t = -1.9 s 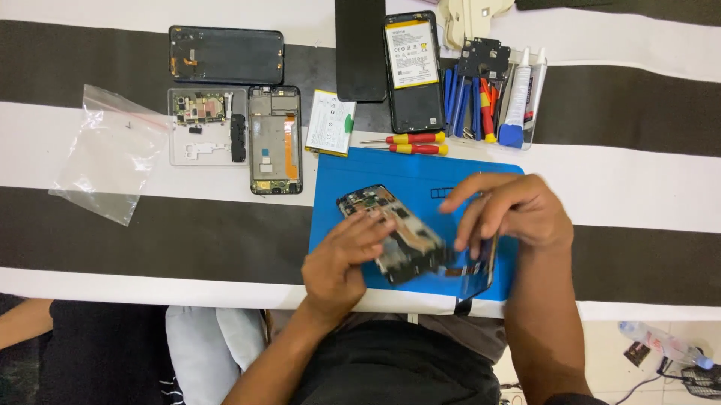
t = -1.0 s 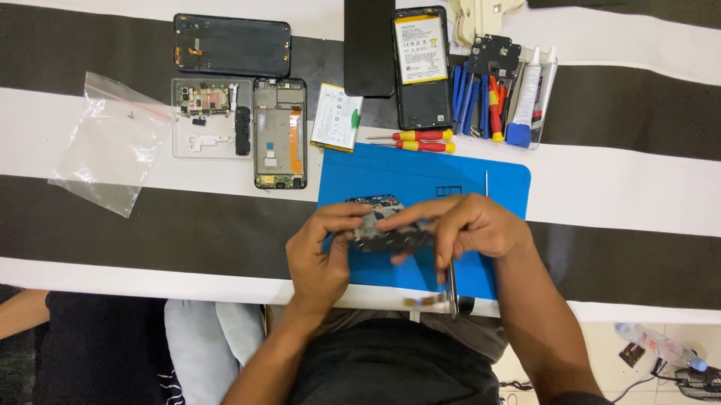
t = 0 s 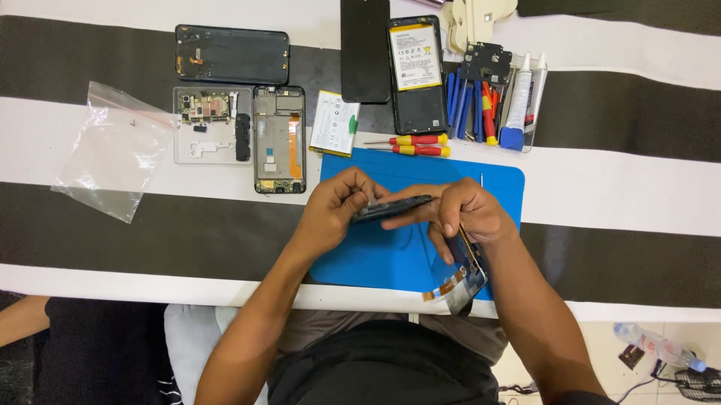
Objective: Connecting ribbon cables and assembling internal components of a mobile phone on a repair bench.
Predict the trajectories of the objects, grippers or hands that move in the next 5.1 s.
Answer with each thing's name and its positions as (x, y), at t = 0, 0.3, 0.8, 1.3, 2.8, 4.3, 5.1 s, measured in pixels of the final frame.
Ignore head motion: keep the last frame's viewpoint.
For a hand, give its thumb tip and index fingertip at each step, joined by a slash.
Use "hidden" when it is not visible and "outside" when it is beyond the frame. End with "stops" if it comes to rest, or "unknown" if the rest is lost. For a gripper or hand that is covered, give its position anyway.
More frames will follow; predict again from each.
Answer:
phone midframe with circuit board: (390, 209) (380, 207) (379, 208) (370, 208) (382, 211) (386, 213) (427, 233)
phone display with orange ribbon cable: (465, 266) (456, 260) (444, 257) (450, 253) (415, 207) (414, 204) (447, 236)
left hand: (371, 188)/(373, 200) (373, 183)/(376, 191) (369, 188)/(389, 180) (369, 184)/(378, 169) (383, 191)/(387, 178) (364, 192)/(371, 199) (414, 217)/(424, 222)
right hand: (460, 222)/(449, 236) (454, 212)/(445, 226) (445, 206)/(435, 213) (451, 203)/(442, 208) (445, 163)/(435, 157) (449, 154)/(441, 148) (451, 180)/(450, 159)

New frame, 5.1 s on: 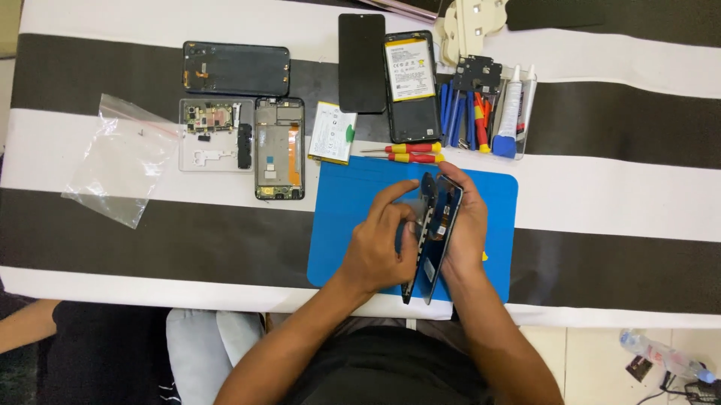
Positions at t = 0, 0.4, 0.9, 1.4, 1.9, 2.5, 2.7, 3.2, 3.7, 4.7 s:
phone midframe with circuit board: (419, 236) (422, 235) (415, 234) (412, 237) (409, 236) (400, 235) (392, 235) (400, 226) (404, 224) (401, 213)
phone display with orange ribbon cable: (440, 240) (433, 244) (432, 243) (431, 246) (431, 245) (421, 246) (418, 247) (420, 249) (418, 248) (413, 222)
left hand: (405, 220)/(415, 224) (406, 222)/(413, 225) (400, 222)/(403, 225) (402, 219)/(409, 202) (403, 217)/(399, 219) (397, 211)/(407, 202) (386, 204)/(399, 196) (368, 208)/(382, 206) (387, 246)/(397, 242) (366, 233)/(384, 224)
right hand: (443, 186)/(442, 165) (466, 188)/(427, 157) (439, 186)/(418, 157) (421, 191)/(409, 156) (421, 189)/(408, 156) (414, 188)/(402, 161) (410, 187)/(402, 163) (433, 183)/(417, 165) (438, 183)/(412, 162) (447, 168)/(420, 152)

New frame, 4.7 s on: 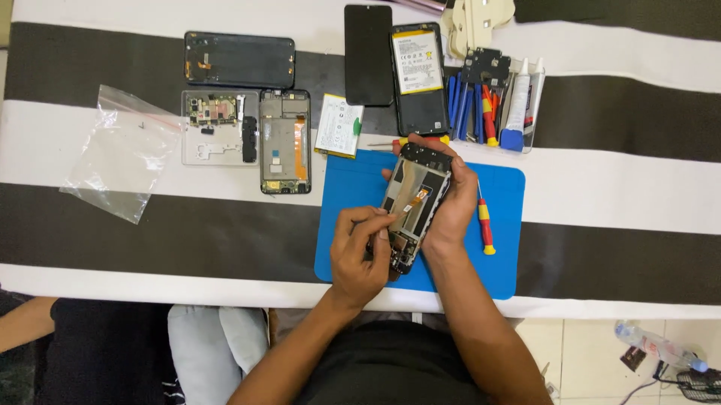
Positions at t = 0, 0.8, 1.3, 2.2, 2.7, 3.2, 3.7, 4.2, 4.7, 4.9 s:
phone midframe with circuit board: (412, 207) (387, 203) (442, 208) (424, 211) (427, 219) (426, 225) (426, 227) stops
phone display with orange ribbon cable: (424, 216) (394, 217) (452, 227) (432, 239) (440, 242) hidden hidden hidden hidden hidden
left hand: (377, 227)/(396, 218) (364, 204)/(379, 204) (418, 228)/(434, 229) (435, 239)/(439, 218) (433, 267)/(394, 222) (411, 292)/(397, 227) (405, 286)/(413, 248) (397, 284)/(411, 250) stops
right hand: (459, 161)/(430, 145) (405, 125)/(407, 126) (485, 170)/(470, 158) (439, 232)/(435, 227) (445, 222)/(449, 214) (446, 216)/(445, 212) (443, 217)/(442, 215) (440, 221)/(439, 217) (438, 226)/(438, 217) (441, 231)/(439, 224)

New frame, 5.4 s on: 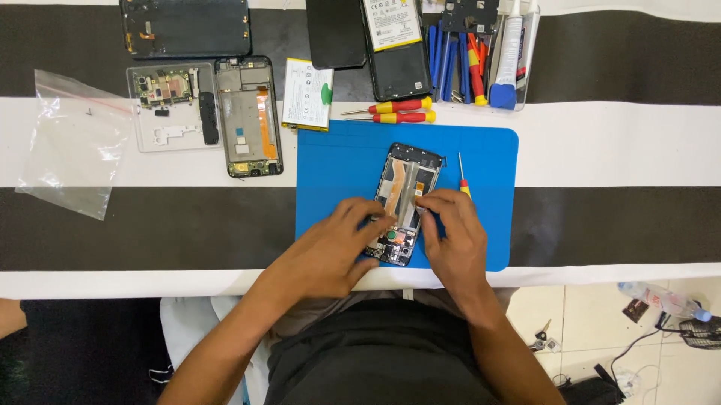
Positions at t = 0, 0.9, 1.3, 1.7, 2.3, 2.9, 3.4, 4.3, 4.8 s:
left hand: (377, 255)/(390, 222) (389, 210)/(410, 195) (393, 209)/(407, 194) (393, 209)/(407, 193) (390, 206)/(411, 186) (389, 203)/(406, 172) stops
right hand: (425, 209)/(418, 200) (423, 217)/(416, 211) (416, 227)/(409, 219) (415, 232)/(406, 222) (414, 233)/(405, 224) (416, 233)/(405, 228) (411, 235)/(404, 231) (408, 227)/(408, 224) (407, 225)/(411, 231)

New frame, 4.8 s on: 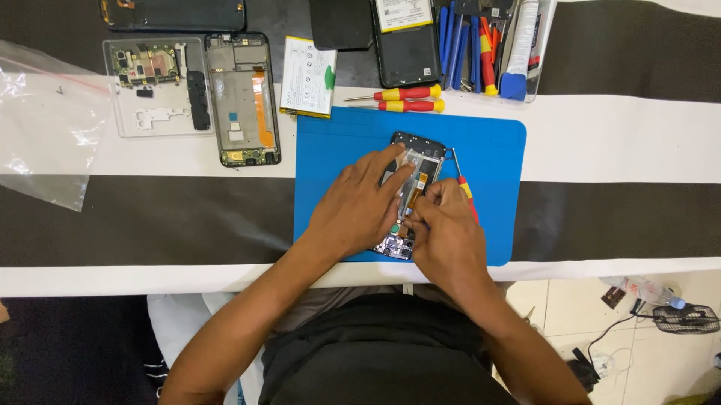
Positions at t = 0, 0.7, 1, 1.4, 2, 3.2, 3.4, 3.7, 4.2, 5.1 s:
phone midframe with circuit board: (409, 196) (407, 188) (408, 195) (407, 195) (409, 197) (411, 196) (413, 197) (410, 198) (404, 193) (389, 195)
red and yellow screwdriver: (465, 190) (465, 190) (465, 190) (465, 190) (452, 194) (436, 209) (438, 209) (464, 208) (494, 225) (494, 225)
left hand: (395, 198)/(412, 165) (395, 196)/(411, 165) (395, 195)/(410, 166) (394, 196)/(411, 166) (395, 194)/(407, 159) (386, 200)/(388, 159) (384, 198)/(389, 159) (379, 195)/(387, 156) (407, 236)/(367, 183) (375, 251)/(342, 193)
right hand: (413, 220)/(417, 227) (419, 216)/(412, 206) (422, 223)/(419, 222) (415, 225)/(415, 218) (425, 225)/(438, 214) (437, 223)/(436, 205) (430, 232)/(439, 205) (452, 222)/(467, 206) (462, 172)/(464, 152) (437, 188)/(418, 129)

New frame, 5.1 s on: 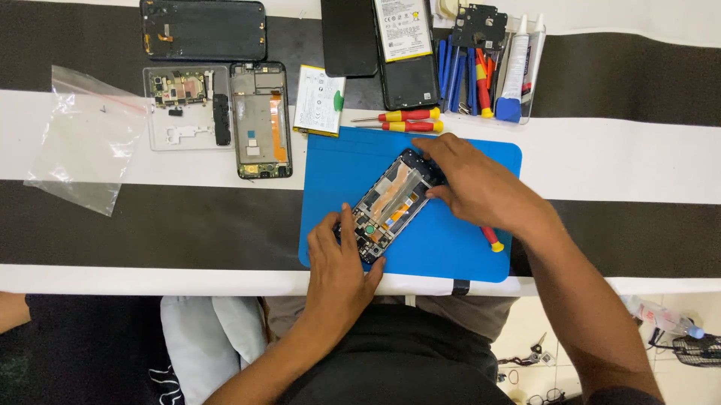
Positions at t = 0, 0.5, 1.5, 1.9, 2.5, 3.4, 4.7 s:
phone midframe with circuit board: (390, 206) (376, 208) stops
red and yellow screwdriver: (489, 233) (489, 233) (489, 233) (489, 233) (489, 233) (489, 233) (422, 215)
left hand: (377, 260)/(346, 204) (346, 254)/(339, 190) (358, 249)/(360, 236) (359, 248)/(381, 221) (359, 249)/(379, 221) stops
right hand: (434, 200)/(416, 146) (428, 210)/(391, 173) (401, 229)/(390, 216) (400, 235)/(394, 214) (400, 244)/(394, 210) (396, 245)/(398, 214) (410, 215)/(405, 203)

